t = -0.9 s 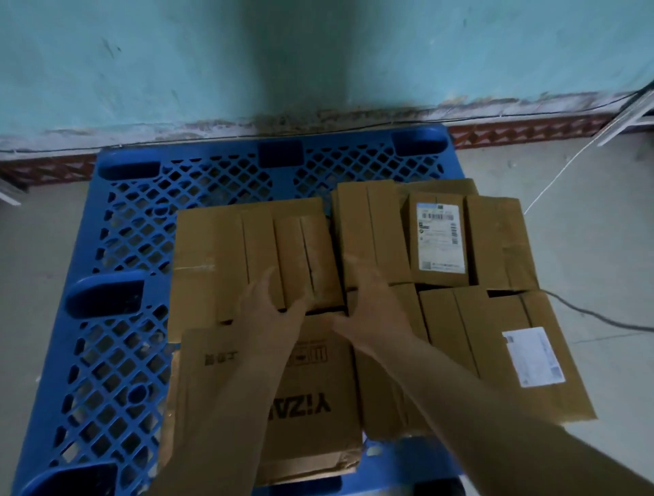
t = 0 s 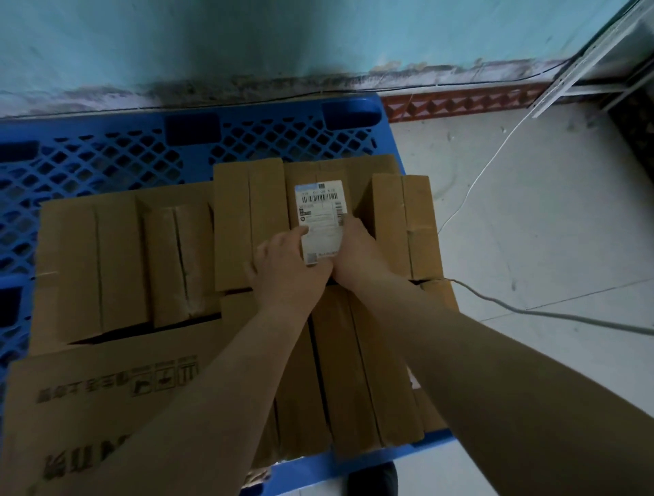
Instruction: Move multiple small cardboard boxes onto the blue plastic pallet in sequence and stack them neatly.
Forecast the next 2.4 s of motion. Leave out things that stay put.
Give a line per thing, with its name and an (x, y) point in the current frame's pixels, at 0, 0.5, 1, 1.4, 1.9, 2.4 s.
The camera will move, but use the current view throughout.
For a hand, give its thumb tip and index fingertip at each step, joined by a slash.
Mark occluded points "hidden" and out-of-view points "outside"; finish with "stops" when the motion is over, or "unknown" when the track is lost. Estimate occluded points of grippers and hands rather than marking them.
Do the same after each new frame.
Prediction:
small cardboard box with white label: (434, 353) (434, 353) (434, 353) (437, 353) (432, 343) (420, 322)
left hand: (325, 252)/(303, 222) (338, 260)/(318, 225) (364, 290)/(340, 250) (375, 318)/(348, 261) (398, 353)/(365, 279) (390, 338)/(362, 269)
right hand: (316, 249)/(330, 219) (385, 237)/(401, 209) (401, 262)/(419, 242) (398, 305)/(447, 257) (395, 316)/(449, 289) (385, 294)/(436, 276)

